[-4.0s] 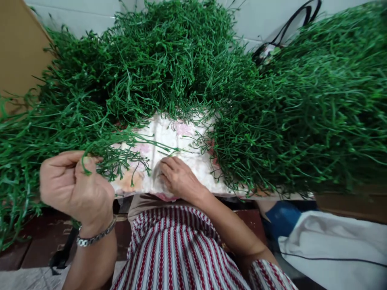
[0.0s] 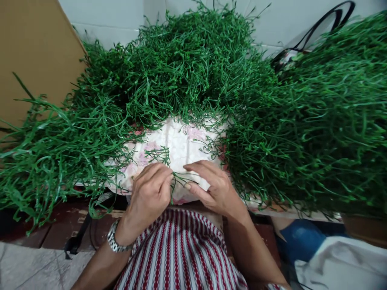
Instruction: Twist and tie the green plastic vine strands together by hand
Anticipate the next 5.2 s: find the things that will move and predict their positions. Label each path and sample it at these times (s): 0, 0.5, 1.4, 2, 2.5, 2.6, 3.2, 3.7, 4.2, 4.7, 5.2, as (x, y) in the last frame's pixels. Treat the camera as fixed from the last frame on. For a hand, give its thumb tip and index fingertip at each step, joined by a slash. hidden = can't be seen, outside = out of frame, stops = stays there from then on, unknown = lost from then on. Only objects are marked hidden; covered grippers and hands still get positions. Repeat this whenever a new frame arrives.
small bunch of green plastic sprigs: (172, 176) (176, 177) (178, 190) (176, 190) (178, 192) (176, 200) (179, 186) (178, 206) (170, 203) (176, 189) (189, 175)
left hand: (171, 174)/(177, 175) (175, 180)/(179, 183) (176, 193)/(175, 202) (174, 192)/(174, 201) (173, 198)/(172, 209) (167, 211)/(165, 224) (181, 182)/(183, 184) (181, 203)/(176, 207) (163, 184)/(162, 185) (173, 159)/(168, 158) (181, 161)/(184, 151)
right hand: (189, 184)/(185, 172) (179, 187)/(174, 174) (187, 192)/(186, 197) (181, 195)/(181, 195) (183, 200)/(182, 205) (187, 216)/(188, 223) (174, 197)/(179, 193) (179, 216)/(189, 217) (189, 203)/(189, 206) (213, 174)/(206, 166) (194, 173)/(196, 177)

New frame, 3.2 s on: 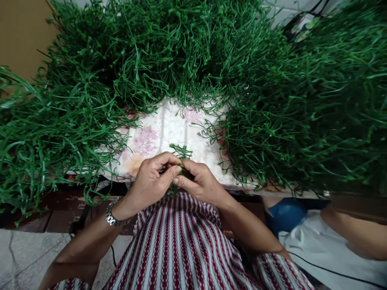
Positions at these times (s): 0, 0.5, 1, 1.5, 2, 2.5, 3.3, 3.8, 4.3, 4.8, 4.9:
small bunch of green plastic sprigs: (177, 171) (176, 191) (168, 189) (174, 174) (188, 160) (189, 161) (182, 171) (175, 179) (176, 173) (176, 169) (176, 169)
left hand: (179, 167)/(181, 168) (179, 188)/(174, 192) (160, 169)/(159, 171) (169, 142)/(164, 141) (179, 143)/(182, 133) (179, 154)/(186, 156) (180, 156)/(182, 157) (178, 155)/(175, 161) (162, 137)/(158, 145) (175, 133)/(171, 141) (174, 133)/(171, 141)
right hand: (172, 182)/(177, 178) (178, 200)/(188, 200) (188, 188)/(189, 191) (215, 157)/(207, 149) (193, 157)/(195, 161) (188, 158)/(184, 150) (180, 165)/(182, 167) (175, 173)/(175, 177) (247, 133)/(243, 138) (194, 154)/(191, 158) (198, 149)/(194, 154)

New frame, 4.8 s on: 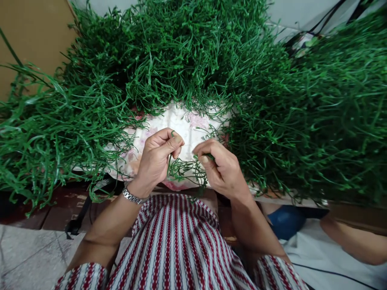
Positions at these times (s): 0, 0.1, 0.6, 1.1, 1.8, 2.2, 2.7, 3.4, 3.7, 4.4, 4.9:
small bunch of green plastic sprigs: (184, 170) (184, 170) (186, 162) (189, 169) (186, 177) (184, 178) (180, 176) (181, 209) (178, 214) (167, 205) (152, 217)
left hand: (185, 136)/(181, 144) (185, 136)/(181, 144) (178, 138)/(177, 131) (182, 161)/(183, 163) (181, 163)/(182, 166) (185, 163)/(182, 171) (182, 166)/(182, 174) (173, 201)/(165, 216) (168, 205)/(158, 223) (165, 196)/(169, 206) (150, 202)/(158, 205)
right hand: (201, 156)/(198, 161) (205, 153)/(202, 157) (188, 158)/(190, 159) (186, 168)/(179, 149) (185, 166)/(185, 165) (186, 167)/(184, 168) (184, 170)/(188, 173) (197, 200)/(194, 205) (203, 201)/(200, 207) (198, 203)/(209, 207) (229, 189)/(239, 201)

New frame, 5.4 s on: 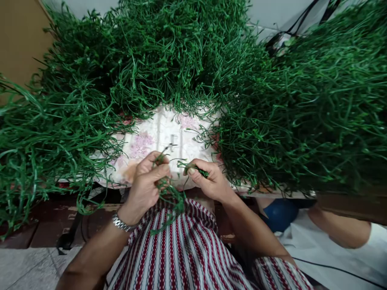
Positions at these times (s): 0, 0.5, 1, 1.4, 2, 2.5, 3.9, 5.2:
small bunch of green plastic sprigs: (169, 189) (160, 173) (176, 175) (173, 179) (153, 197) (175, 183) (174, 176) (172, 172)
left hand: (173, 165)/(165, 159) (161, 144)/(153, 141) (178, 159)/(173, 161) (181, 167)/(178, 167) (167, 182)/(165, 190) (179, 164)/(176, 160) (169, 153)/(171, 149) (169, 161)/(167, 162)
right hand: (188, 168)/(192, 178) (191, 156)/(189, 159) (176, 159)/(176, 160) (179, 167)/(181, 168) (191, 189)/(192, 194) (177, 171)/(177, 165) (248, 154)/(237, 148) (183, 157)/(181, 158)

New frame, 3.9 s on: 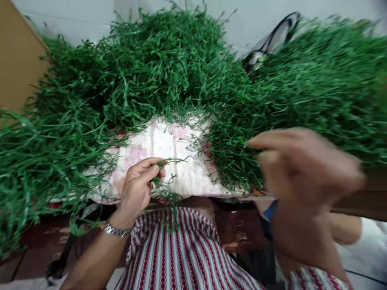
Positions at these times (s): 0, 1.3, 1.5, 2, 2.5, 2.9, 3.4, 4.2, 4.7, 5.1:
left hand: (160, 165)/(163, 161) (161, 173)/(160, 173) (157, 168)/(156, 171) (158, 167)/(158, 167) (160, 170)/(159, 169) (162, 173)/(161, 178) (161, 174)/(159, 179) (166, 170)/(162, 177) (169, 173)/(161, 182) (161, 170)/(153, 183)
right hand: (229, 162)/(219, 158) (175, 167)/(173, 168) (177, 167)/(172, 165) (170, 170)/(168, 174) (169, 168)/(166, 170) (163, 174)/(159, 166) (162, 176)/(160, 169) (167, 172)/(163, 168) (170, 173)/(165, 172) (173, 175)/(168, 179)

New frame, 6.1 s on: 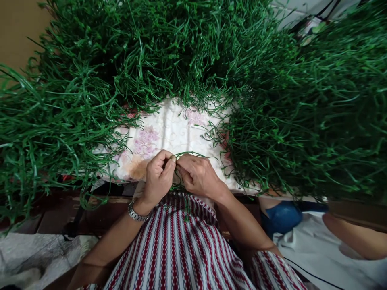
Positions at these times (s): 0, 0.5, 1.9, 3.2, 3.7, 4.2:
left hand: (175, 158)/(174, 165) (174, 153)/(172, 152) (172, 158)/(170, 158) (166, 155)/(165, 157) (170, 151)/(165, 150) (171, 145)/(167, 146)
right hand: (182, 166)/(182, 173) (186, 155)/(181, 160) (180, 161)/(176, 162) (190, 163)/(190, 167) unknown

